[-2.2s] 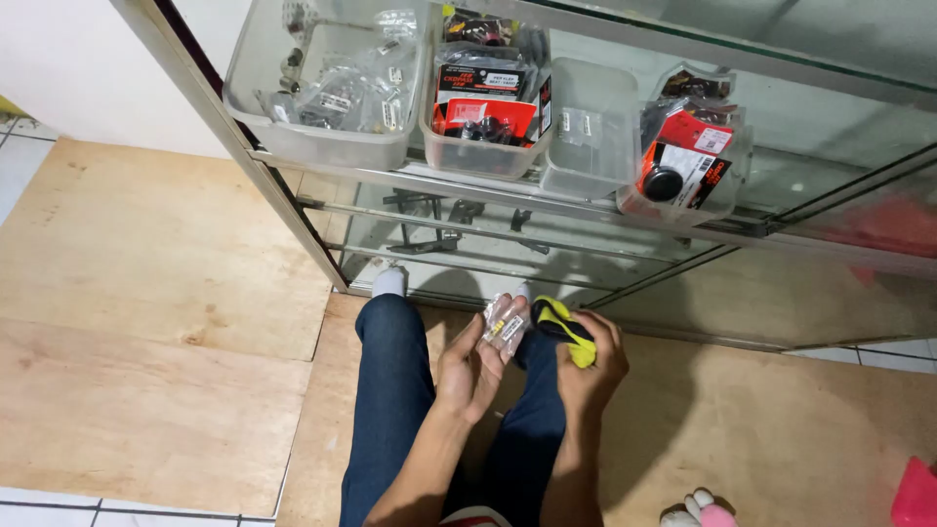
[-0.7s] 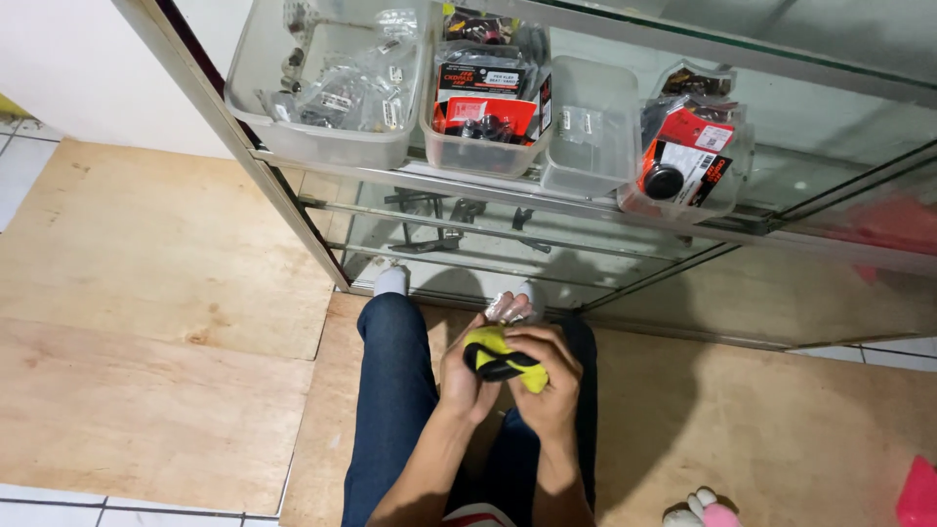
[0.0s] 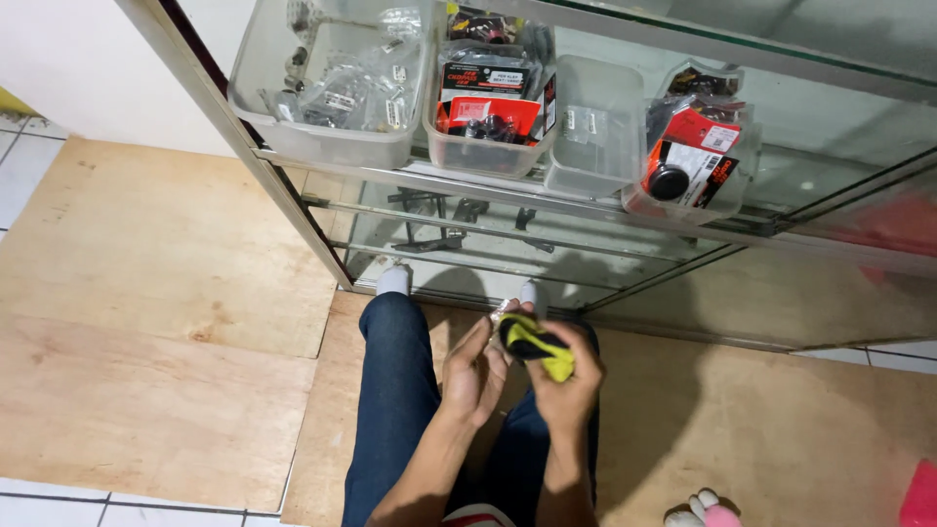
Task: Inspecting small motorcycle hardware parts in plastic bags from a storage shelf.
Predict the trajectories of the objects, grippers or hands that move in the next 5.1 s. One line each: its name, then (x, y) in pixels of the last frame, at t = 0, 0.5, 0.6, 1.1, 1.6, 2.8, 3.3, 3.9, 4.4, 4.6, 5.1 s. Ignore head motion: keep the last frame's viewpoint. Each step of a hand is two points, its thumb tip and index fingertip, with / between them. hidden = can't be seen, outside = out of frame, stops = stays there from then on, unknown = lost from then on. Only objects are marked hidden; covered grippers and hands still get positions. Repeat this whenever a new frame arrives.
yellow and black cloth: (534, 346) (540, 373) (541, 371) (531, 372) (528, 350) (522, 357) (554, 342) (567, 339) (562, 329) (507, 350) (551, 344)
small clear bag with brass-colored part: (507, 310) (520, 335) (520, 333) (523, 327) (510, 312) (511, 312) (513, 315) (520, 315) (516, 317) (518, 307) (508, 315)
left hand: (484, 321)/(514, 305) (502, 330)/(527, 336) (503, 331)/(532, 334) (500, 330)/(519, 315) (495, 328)/(505, 310) (504, 333)/(511, 304) (499, 325)/(513, 307) (501, 325)/(516, 304) (494, 325)/(512, 306) (488, 332)/(505, 317) (485, 320)/(504, 303)
right hand: (532, 355)/(545, 321) (549, 392)/(540, 334) (550, 390)/(542, 337) (541, 382)/(535, 349) (531, 353)/(541, 334) (521, 356)/(537, 339) (554, 350)/(570, 327) (567, 346)/(585, 325) (562, 342)/(580, 318) (519, 348)/(521, 335) (548, 347)/(566, 330)

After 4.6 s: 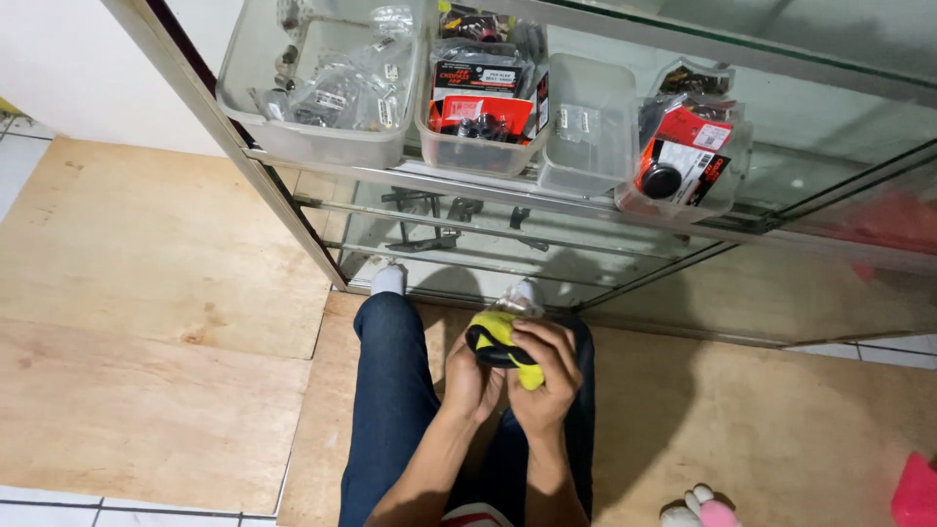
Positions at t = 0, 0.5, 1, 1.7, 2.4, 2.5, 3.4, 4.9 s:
yellow and black cloth: (502, 347) (546, 341) (567, 330) (557, 338) (548, 341) (522, 344) (567, 334) (538, 341)
right hand: (515, 346)/(516, 332) (543, 344)/(561, 327) (569, 337)/(584, 317) (558, 340)/(575, 325) (543, 344)/(561, 328) (520, 344)/(533, 325) (567, 345)/(583, 321) (537, 345)/(551, 323)

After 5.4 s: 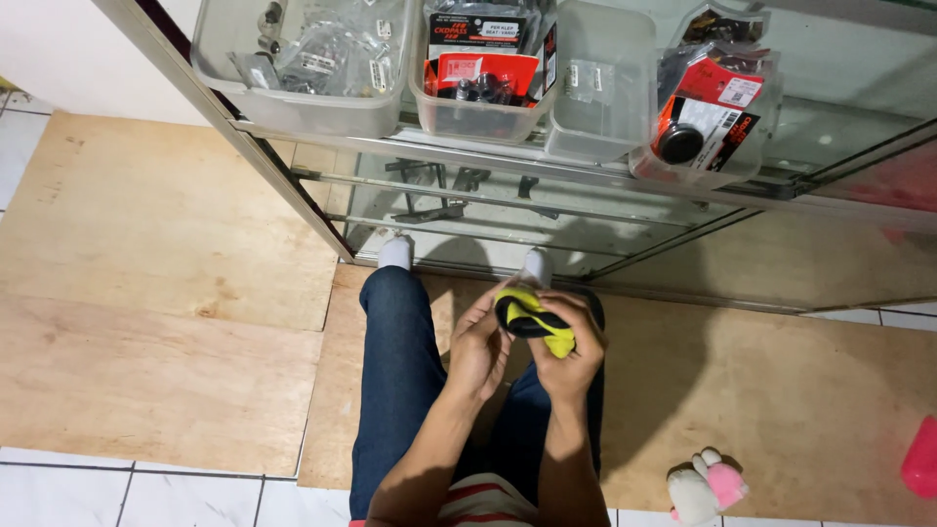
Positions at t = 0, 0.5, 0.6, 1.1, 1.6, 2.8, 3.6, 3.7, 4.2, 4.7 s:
yellow and black cloth: (531, 319) (537, 324) (526, 318) (526, 320) (562, 306) (545, 312) (545, 314) (536, 316) (534, 319) (529, 321)
small clear bag with brass-colored part: (514, 285) (512, 284) (516, 280) (514, 283) (515, 294) (510, 284) (508, 294) (506, 287) (496, 281) (495, 276)
left hand: (500, 308)/(514, 280) (496, 299)/(513, 274) (496, 304)/(511, 276) (500, 304)/(516, 281) (495, 296)/(514, 279) (489, 297)/(509, 274) (497, 297)/(517, 282) (490, 294)/(511, 279) (473, 288)/(493, 273) (472, 286)/(487, 268)
right hand: (530, 319)/(545, 299) (535, 323)/(549, 305) (526, 317)/(539, 300) (532, 320)/(540, 304) (562, 310)/(578, 290) (543, 323)/(556, 295) (544, 324)/(557, 295) (538, 328)/(546, 296) (538, 329)/(542, 297) (535, 334)/(538, 296)

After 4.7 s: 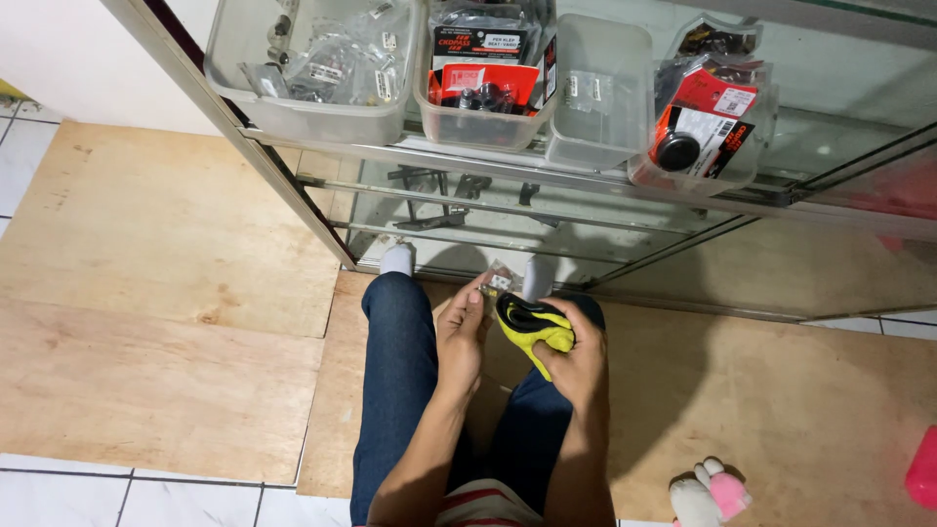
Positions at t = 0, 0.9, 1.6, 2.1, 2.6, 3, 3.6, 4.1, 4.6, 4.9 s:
yellow and black cloth: (533, 326) (546, 325) (565, 318) (545, 321) (531, 299) (497, 291) stops
small clear bag with brass-colored part: (499, 283) (510, 297) (524, 317) (505, 293) (506, 273) (616, 95) hidden hidden hidden (602, 88)
left hand: (476, 292)/(492, 274) (492, 301)/(513, 287) (515, 309)/(538, 299) (483, 295)/(505, 283) (502, 276)/(506, 254) (618, 90)/(612, 51) (601, 68)/(606, 57) (596, 87)/(604, 74) (603, 121)/(603, 89) (605, 180)/(629, 153)
right hand: (539, 340)/(542, 302) (548, 338)/(553, 304) (560, 329)/(581, 299) (551, 332)/(558, 299) (533, 305)/(535, 281) (509, 296)/(507, 277) (503, 295)/(507, 274) stops

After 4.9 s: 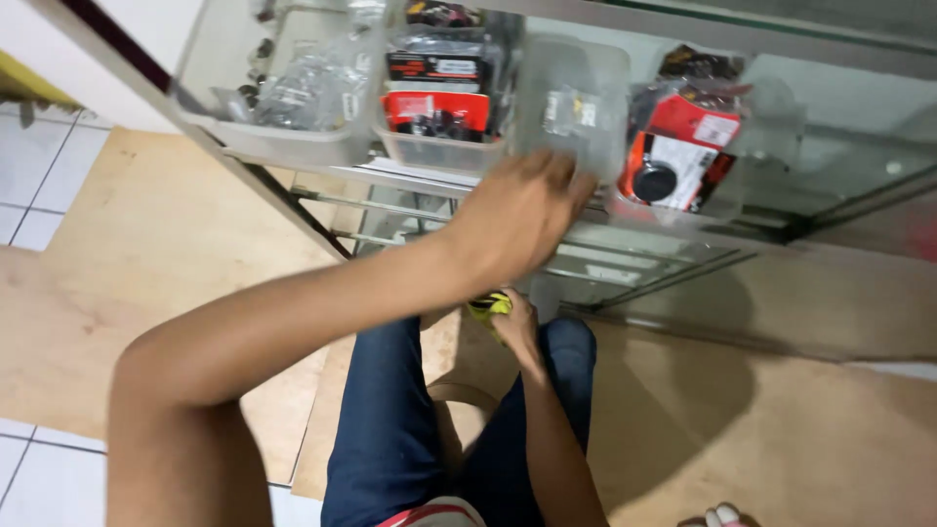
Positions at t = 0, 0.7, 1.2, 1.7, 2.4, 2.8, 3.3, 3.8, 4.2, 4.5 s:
yellow and black cloth: (489, 306) (492, 310) (492, 311) (494, 303) (494, 328) (480, 331) (486, 325) (487, 321) (494, 316) (474, 332)
small clear bag with silver parts: hidden hidden (275, 48) (410, 279) (486, 325) (474, 312) (476, 313) (478, 319) (479, 313) (477, 303)
left hand: (550, 213)/(574, 185) (294, 74)/(293, 62) (265, 20)/(258, 16) (409, 265)/(404, 269) (493, 323)/(496, 311) (479, 311)/(480, 304) (477, 310)/(488, 296) (476, 308)/(489, 299) (470, 303)/(482, 294) (471, 301)/(483, 296)
right hand: (497, 311)/(499, 287) (494, 316)/(498, 296) (494, 315)/(498, 295) (496, 312)/(500, 287) (500, 332)/(505, 314) (491, 333)/(491, 320) (499, 328)/(497, 315) (501, 327)/(498, 313) (508, 327)/(505, 307) (491, 338)/(487, 323)

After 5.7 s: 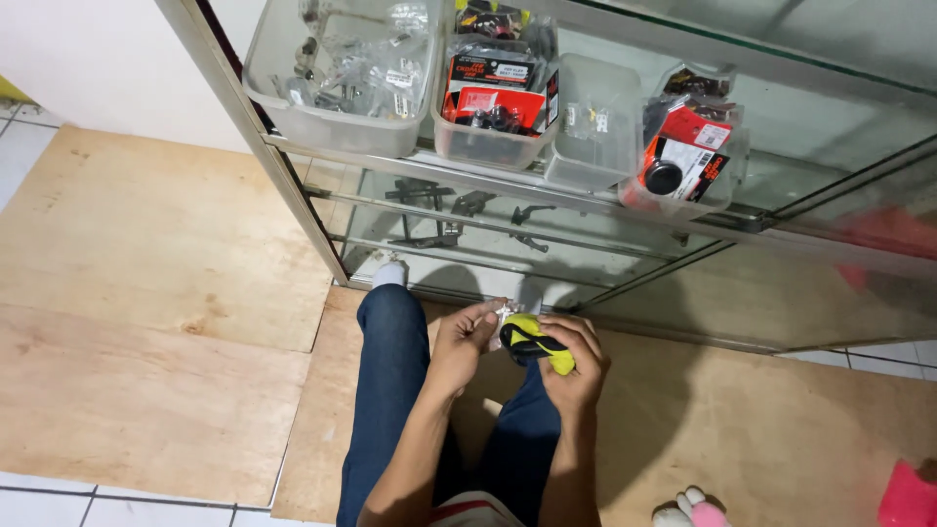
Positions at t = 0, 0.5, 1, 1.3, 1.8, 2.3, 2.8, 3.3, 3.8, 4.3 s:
yellow and black cloth: (534, 341) (521, 357) (536, 357) (548, 338) (518, 353) (520, 363) (554, 345) (566, 331) (561, 327) (533, 336)
right hand: (545, 344)/(546, 327) (529, 353)/(531, 342) (546, 357)/(548, 344) (556, 338)/(559, 323) (531, 354)/(530, 338) (525, 361)/(531, 348) (554, 344)/(568, 329) (572, 338)/(582, 317) (574, 336)/(578, 314) (548, 346)/(545, 324)

